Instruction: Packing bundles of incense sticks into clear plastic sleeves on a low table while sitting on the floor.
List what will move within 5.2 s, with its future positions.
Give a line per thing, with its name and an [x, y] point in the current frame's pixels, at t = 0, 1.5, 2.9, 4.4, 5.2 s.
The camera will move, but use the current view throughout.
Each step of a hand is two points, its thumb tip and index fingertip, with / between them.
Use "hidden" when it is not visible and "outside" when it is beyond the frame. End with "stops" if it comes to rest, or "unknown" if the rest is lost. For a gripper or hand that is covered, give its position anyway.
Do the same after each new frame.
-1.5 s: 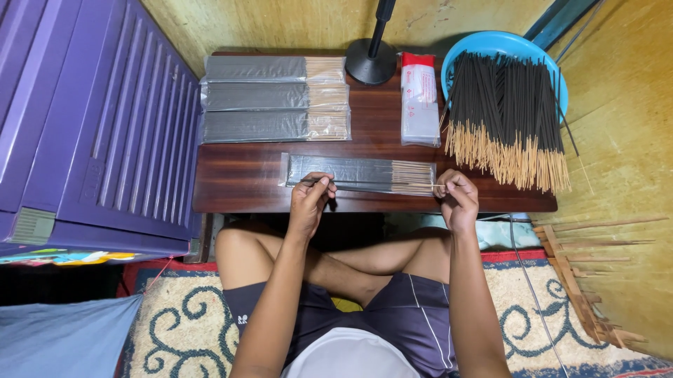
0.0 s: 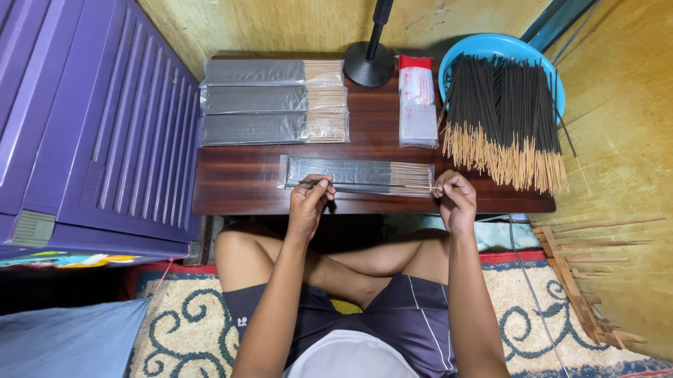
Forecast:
black incense stick with bamboo end: [372, 186] [372, 187] [393, 190] [413, 198] [422, 192]
left hand: [326, 180]/[329, 178] [324, 179]/[328, 177] [356, 187]/[361, 186] [367, 194]/[373, 193] [384, 194]/[390, 195]
right hand: [445, 184]/[449, 193] [447, 176]/[448, 200] [447, 189]/[447, 177] [424, 197]/[421, 194] [423, 210]/[429, 195]

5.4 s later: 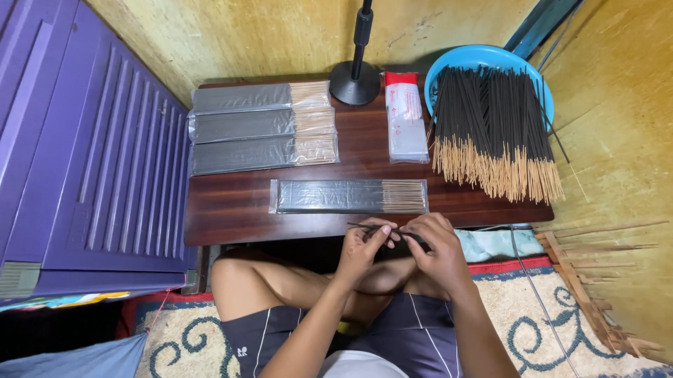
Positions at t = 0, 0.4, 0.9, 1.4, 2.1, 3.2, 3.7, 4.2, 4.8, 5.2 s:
black incense stick with bamboo end: [429, 237] [485, 228] [483, 236] [488, 235] [437, 206] [429, 206] [424, 207] [413, 207] [386, 206] [372, 207]
left hand: [390, 228]/[397, 226] [351, 203]/[352, 194] [356, 203]/[355, 200] [355, 203]/[355, 201] [358, 207]/[357, 205] [361, 208]/[359, 206] [359, 207]/[360, 199] [366, 211]/[357, 186] stops
right hand: [403, 236]/[403, 231] [473, 223]/[471, 219] [466, 230]/[464, 225] [461, 224]/[457, 218] [440, 209]/[434, 204] [441, 209]/[438, 206] [448, 210]/[446, 208] [445, 210]/[443, 208] [435, 209]/[435, 208] [427, 208]/[428, 207]

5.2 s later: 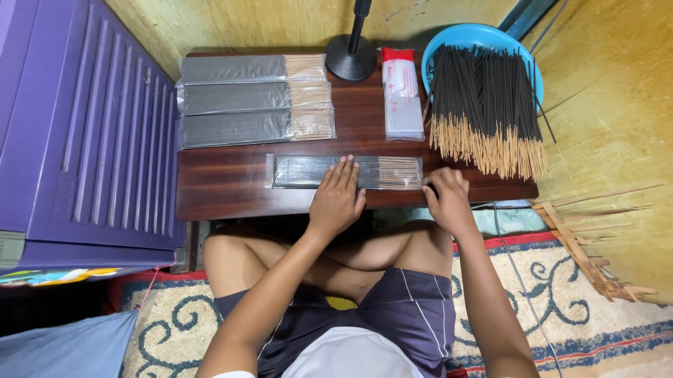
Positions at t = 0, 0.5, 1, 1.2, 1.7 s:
right hand: [424, 188]/[425, 186] [442, 188]/[448, 176] [411, 199]/[425, 182] [405, 201]/[421, 183] [404, 203]/[423, 183]

